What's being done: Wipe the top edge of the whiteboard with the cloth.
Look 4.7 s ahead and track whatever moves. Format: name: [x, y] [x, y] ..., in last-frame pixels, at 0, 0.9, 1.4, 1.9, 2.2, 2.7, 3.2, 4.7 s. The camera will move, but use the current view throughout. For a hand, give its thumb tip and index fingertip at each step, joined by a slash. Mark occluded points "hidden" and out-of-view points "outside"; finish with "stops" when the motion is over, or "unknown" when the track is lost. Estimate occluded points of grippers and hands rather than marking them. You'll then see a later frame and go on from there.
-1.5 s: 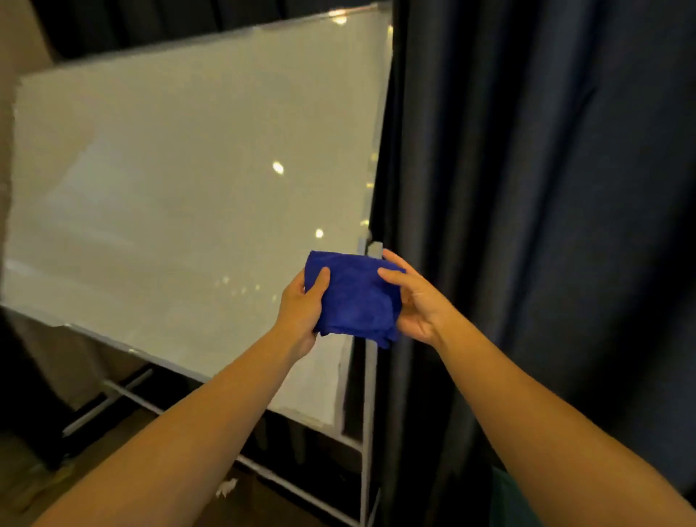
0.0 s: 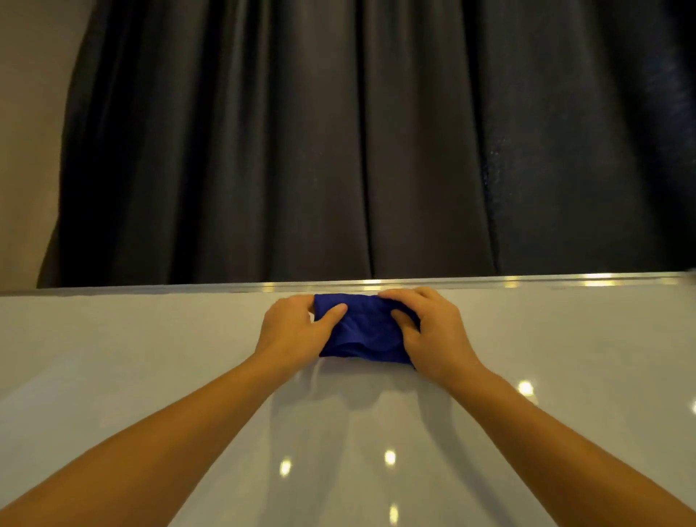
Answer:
blue cloth: [364, 326] [403, 285] [440, 289] [391, 295] [463, 284] [535, 291] [582, 292] outside
left hand: [342, 303]/[330, 314] [314, 306]/[304, 265] [339, 325]/[325, 275] [366, 328]/[348, 277] [382, 327]/[363, 275] [483, 332]/[444, 277] [545, 344]/[498, 283] outside/[648, 283]
right hand: [396, 310]/[381, 293] [373, 289]/[396, 260] [407, 301]/[433, 265] [366, 316]/[382, 278] [425, 296]/[454, 262] [499, 312]/[507, 275] [547, 321]/[565, 277] [673, 326]/outside

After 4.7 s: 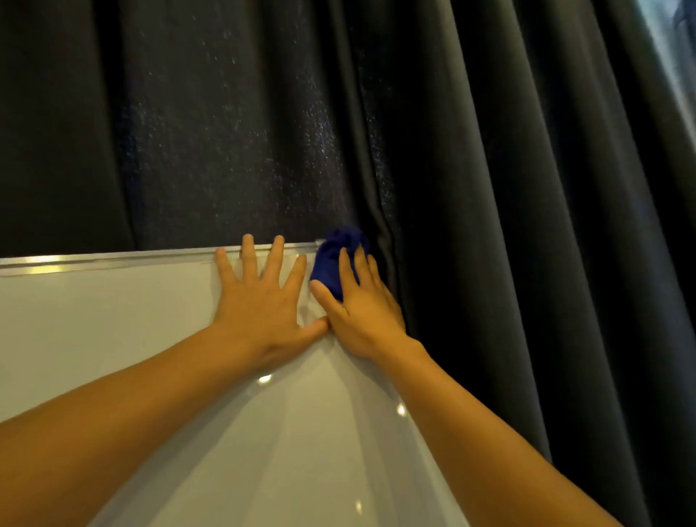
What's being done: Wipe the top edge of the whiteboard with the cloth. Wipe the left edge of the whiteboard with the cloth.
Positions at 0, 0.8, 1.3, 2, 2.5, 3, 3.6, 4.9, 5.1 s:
blue cloth: [341, 261] [411, 423] [439, 518] outside outside outside outside hidden hidden
left hand: [333, 313]/[302, 246] [389, 426]/[377, 317] [397, 477]/[397, 374] outside/[505, 521] outside outside outside unknown
right hand: [315, 284]/[345, 246] [407, 376]/[432, 361] [427, 470]/[468, 439] outside outside outside outside unknown

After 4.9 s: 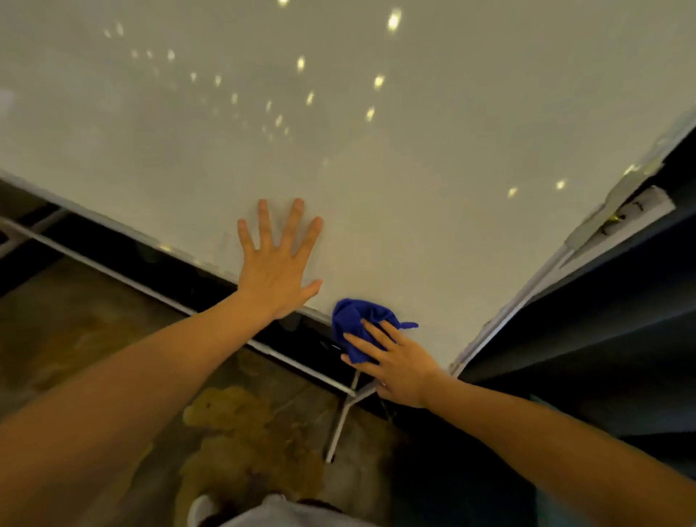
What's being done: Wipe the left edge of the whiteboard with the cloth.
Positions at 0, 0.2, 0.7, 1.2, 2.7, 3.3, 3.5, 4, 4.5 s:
blue cloth: [364, 328] [329, 315] [175, 237] [201, 247] [224, 267] [83, 188] [112, 208] [52, 166] [0, 111]
left hand: [322, 281]/[312, 216] [277, 284]/[230, 240] [273, 313]/[216, 324] [341, 277]/[291, 308] [332, 250]/[267, 283] [242, 211]/[177, 236] [201, 189]/[140, 221] [101, 130]/[82, 184] [78, 106]/[93, 156]
right hand: [370, 387]/[344, 353] [351, 373]/[338, 355] [203, 270]/[190, 263] [233, 261]/[215, 271] [258, 276]/[233, 289] [119, 210]/[91, 209] [148, 222]/[129, 226] [81, 168]/[72, 183] [19, 103]/[18, 115]

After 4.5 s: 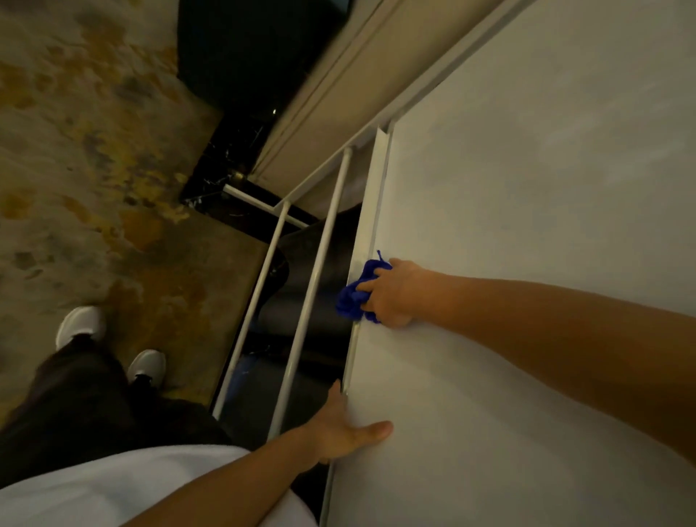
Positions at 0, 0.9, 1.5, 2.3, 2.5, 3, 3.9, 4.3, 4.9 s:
blue cloth: [362, 291] [344, 231] [339, 188] [337, 131] [348, 83] [401, 46] [396, 18] [389, 22] outside
left hand: [394, 424]/[345, 379] [333, 183]/[352, 231] [330, 176]/[355, 213] [312, 162]/[332, 171] [332, 139]/[354, 185] [373, 46]/[380, 75] [365, 24]/[367, 61] [374, 34]/[376, 64] [394, 39]/[379, 72]
right hand: [377, 314]/[365, 301] [329, 220]/[340, 184] [323, 203]/[333, 167] [316, 137]/[341, 124] [342, 100]/[351, 75] [381, 56]/[383, 45] [383, 27]/[390, 17] [373, 37]/[384, 20] [466, 40]/outside

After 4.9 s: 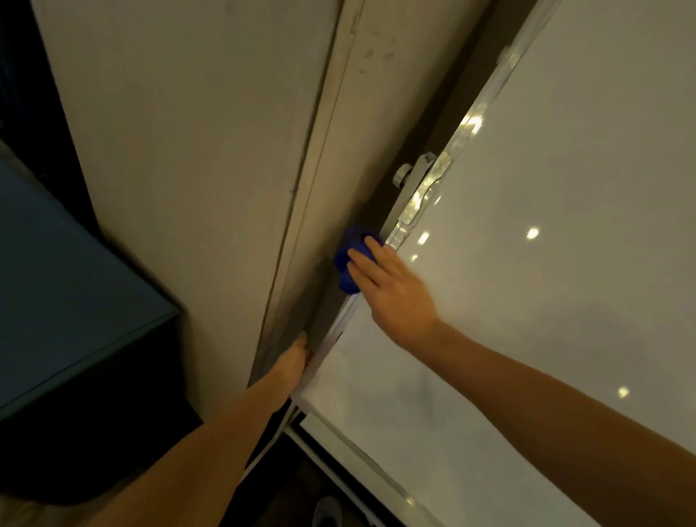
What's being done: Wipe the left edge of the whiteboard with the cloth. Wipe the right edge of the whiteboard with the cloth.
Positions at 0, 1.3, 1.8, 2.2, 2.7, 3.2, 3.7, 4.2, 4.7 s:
blue cloth: [357, 260] [489, 83] [515, 22] [509, 7] outside outside outside outside outside
left hand: [307, 333]/[313, 351] [481, 183]/[437, 120] [558, 155]/[473, 81] [564, 137]/[476, 63] [589, 84]/[490, 35] [611, 53]/outside outside outside outside
right hand: [381, 298]/[360, 263] [458, 117]/[464, 81] [506, 47]/[502, 10] outside outside outside outside outside outside

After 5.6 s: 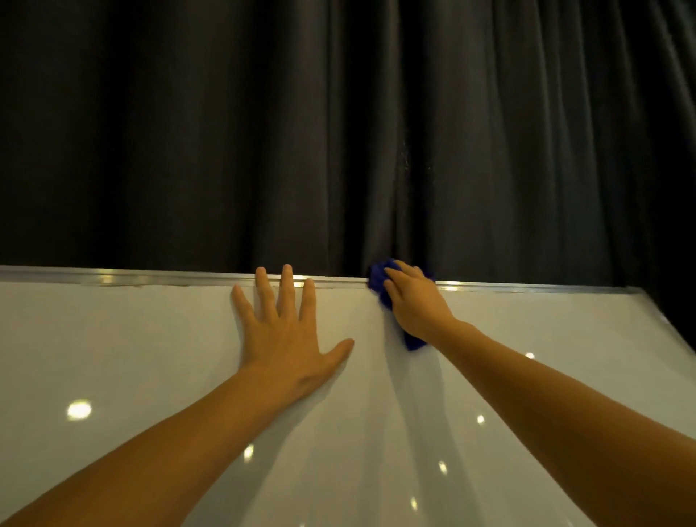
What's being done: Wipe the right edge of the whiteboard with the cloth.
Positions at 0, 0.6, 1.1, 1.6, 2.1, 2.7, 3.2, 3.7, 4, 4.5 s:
blue cloth: [394, 292] [424, 298] [474, 298] [518, 304] [549, 299] [572, 292] [597, 293] [618, 284] [650, 300] [658, 315]
left hand: [352, 337]/[307, 274] [411, 326]/[354, 285] [452, 304]/[392, 285] [533, 331]/[494, 294] [574, 332]/[536, 296] [607, 321]/[574, 291] [631, 327]/[594, 295] [653, 329]/[614, 297] [678, 343]/[646, 309] [691, 354]/[646, 321]
right hand: [386, 282]/[386, 270] [423, 295]/[411, 279] [473, 291]/[459, 282] [510, 280]/[501, 285] [541, 275]/[539, 289] [564, 272]/[570, 284] [592, 270]/[603, 284] [617, 276]/[609, 272] [652, 310]/[652, 300] [661, 324]/[663, 316]

